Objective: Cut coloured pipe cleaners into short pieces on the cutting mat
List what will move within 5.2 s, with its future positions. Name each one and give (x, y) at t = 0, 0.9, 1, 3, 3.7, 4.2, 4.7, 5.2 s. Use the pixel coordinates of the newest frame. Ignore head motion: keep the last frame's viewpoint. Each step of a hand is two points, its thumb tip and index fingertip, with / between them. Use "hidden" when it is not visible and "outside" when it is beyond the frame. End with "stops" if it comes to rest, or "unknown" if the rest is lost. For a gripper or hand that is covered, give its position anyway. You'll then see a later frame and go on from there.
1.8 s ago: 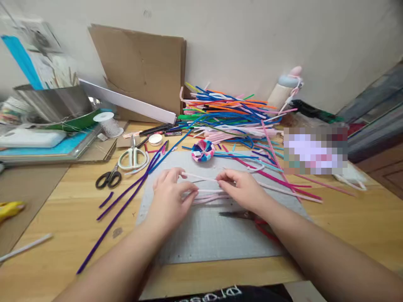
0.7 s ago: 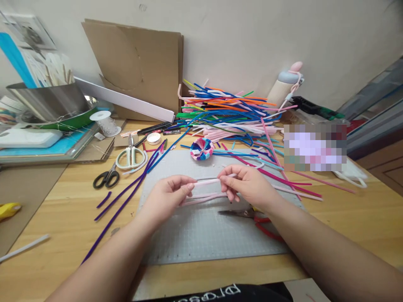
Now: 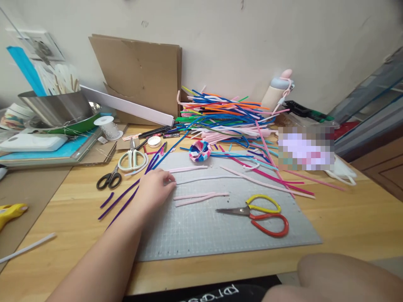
white pipe cleaner: (215, 178) (214, 161) (213, 156) (274, 219) (161, 255) (161, 253) (163, 252) (180, 251)
left hand: (175, 182)/(175, 181) (166, 165)/(165, 167) (165, 164)/(163, 165) (165, 281)/(169, 282) (130, 270)/(132, 257) (122, 283)/(131, 267) (127, 281)/(134, 261) (128, 279)/(134, 261)

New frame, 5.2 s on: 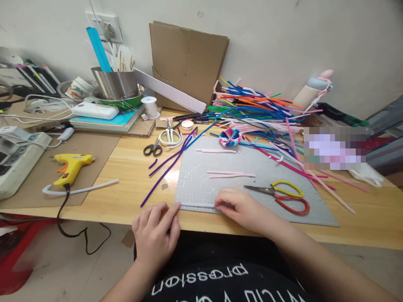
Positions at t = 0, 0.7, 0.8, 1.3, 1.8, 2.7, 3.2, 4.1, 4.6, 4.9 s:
red and yellow handled scissors: (280, 195) (280, 195) (280, 195) (280, 195) (280, 195) (280, 195) (294, 190) (336, 174) (290, 198) (294, 197)
white pipe cleaner: (213, 206) (221, 207) (221, 207) (221, 208) (218, 207) (215, 205) (272, 202) (232, 155) (236, 163) (235, 166)
left hand: (173, 218)/(179, 205) (173, 215)/(179, 203) (173, 215)/(180, 204) (173, 215)/(179, 204) (173, 216)/(179, 204) (174, 217)/(179, 203) (261, 199)/(259, 202) (231, 141)/(228, 145) (244, 147)/(237, 148) (246, 149)/(237, 152)
right hand: (220, 206)/(217, 212) (232, 207)/(225, 214) (232, 208)/(224, 216) (232, 210)/(225, 216) (229, 210)/(230, 214) (225, 208)/(227, 212) (287, 197)/(270, 188) (343, 175)/(308, 176) (318, 192)/(268, 217) (321, 181)/(274, 216)

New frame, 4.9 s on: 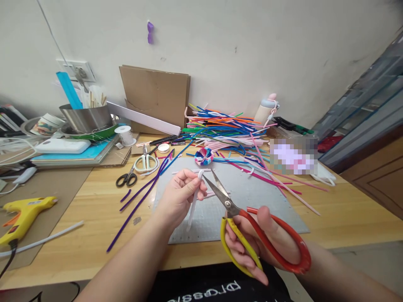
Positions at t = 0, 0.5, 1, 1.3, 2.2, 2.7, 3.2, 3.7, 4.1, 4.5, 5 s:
red and yellow handled scissors: (244, 222) (243, 219) (238, 221) (239, 223) (252, 184) (260, 189) stops
white pipe cleaner: (195, 196) (200, 204) (199, 210) (214, 191) (207, 210) (218, 210) (246, 184) (256, 191) (228, 199) (181, 232) (175, 239)
short white pipe cleaner piece: hidden hidden hidden hidden (198, 200) (204, 199) (192, 187) (200, 189) stops
left hand: (202, 179)/(197, 181) (211, 188)/(204, 190) (215, 192)/(209, 194) (220, 195)/(210, 197) (193, 173)/(192, 172) (198, 177)/(195, 178) (197, 177)/(193, 179) (191, 190)/(194, 189) (178, 178)/(181, 175) (142, 255)/(145, 248) (139, 261)/(145, 249)
right hand: (263, 203)/(236, 243) (260, 201)/(228, 238) (258, 205)/(222, 236) (257, 211)/(229, 238) (247, 189)/(252, 195) (223, 201)/(218, 204) (243, 184)/(241, 189) (253, 193)/(251, 197) (237, 211)/(236, 217) (200, 237)/(190, 236) (195, 240)/(186, 241)

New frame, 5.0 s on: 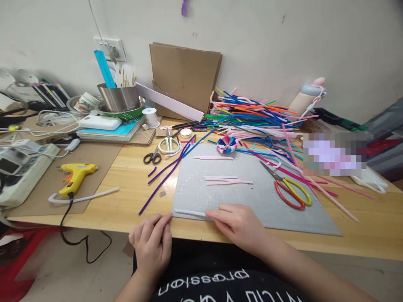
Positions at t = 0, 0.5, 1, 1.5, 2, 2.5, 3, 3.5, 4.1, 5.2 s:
red and yellow handled scissors: (285, 185) (285, 185) (285, 185) (285, 185) (285, 185) (285, 185) (285, 185) (285, 185) (287, 182) (297, 204)
white pipe cleaner: (196, 214) (199, 213) (208, 213) (208, 213) (190, 210) (192, 211) (248, 206) (266, 196) (229, 195) (229, 194)
left hand: (165, 226)/(170, 217) (170, 226)/(176, 212) (170, 226)/(176, 211) (170, 225)/(176, 211) (229, 218)/(233, 216) (229, 214)/(233, 217) (246, 206)/(246, 212) (265, 197)/(263, 199) (243, 173)/(240, 175) (246, 171)/(240, 172)
right hand: (216, 218)/(207, 217) (217, 216)/(207, 214) (240, 215)/(237, 220) (243, 218)/(237, 223) (241, 218)/(237, 223) (242, 218)/(238, 221) (261, 208)/(254, 210) (285, 192)/(280, 184) (297, 191)/(290, 184) (316, 208)/(272, 202)

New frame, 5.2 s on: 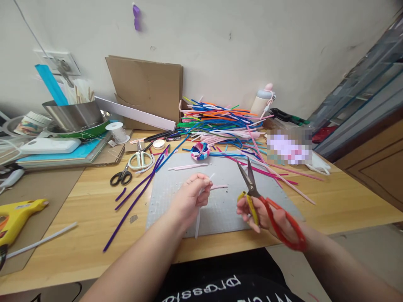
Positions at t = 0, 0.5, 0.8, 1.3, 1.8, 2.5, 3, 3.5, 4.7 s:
red and yellow handled scissors: (262, 206) (237, 214) (248, 213) (263, 202) (265, 184) (253, 187) stops
white pipe cleaner: (200, 210) (217, 188) hidden hidden hidden (207, 183) (201, 184) stops
light turquoise pipe cleaner: hidden hidden hidden hidden hidden hidden (271, 151) (271, 151) (285, 103)
left hand: (211, 183)/(207, 184) (221, 190)/(221, 192) (234, 183)/(235, 187) (257, 176)/(255, 179) (216, 170)/(217, 171) (197, 190)/(199, 189) (188, 176)/(189, 175) (182, 174)/(183, 174) (185, 178)/(188, 179)
right hand: (272, 210)/(241, 208) (223, 223)/(237, 215) (233, 217)/(248, 217) (253, 199)/(264, 212) (262, 185)/(269, 191) (235, 181)/(240, 182) (251, 150)/(244, 147) (241, 155)/(232, 152) (264, 139)/(275, 118)

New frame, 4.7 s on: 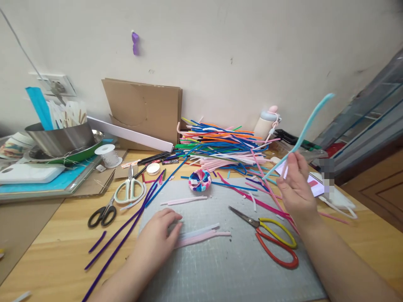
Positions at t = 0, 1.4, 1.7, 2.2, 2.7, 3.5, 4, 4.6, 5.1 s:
light turquoise pipe cleaner: (301, 137) hidden hidden hidden hidden hidden hidden (273, 191) hidden
yellow pipe cleaner: (190, 122) (190, 122) (190, 122) (190, 122) (190, 122) (203, 119) (196, 115) (188, 213) (193, 252)
left hand: (180, 223)/(184, 221) (180, 225)/(184, 224) (179, 225)/(184, 225) (179, 227)/(184, 225) (180, 228)/(186, 225) (180, 230)/(186, 225) (180, 232)/(186, 225) (172, 218)/(181, 213) (176, 231)/(181, 227)
right hand: (277, 178)/(291, 155) (235, 188)/(220, 184) (216, 153)/(209, 155) (216, 135)/(210, 134) (219, 139)/(213, 137) (211, 131)/(210, 134) (208, 116)/(210, 121) (216, 209)/(208, 214) (222, 230)/(211, 228)

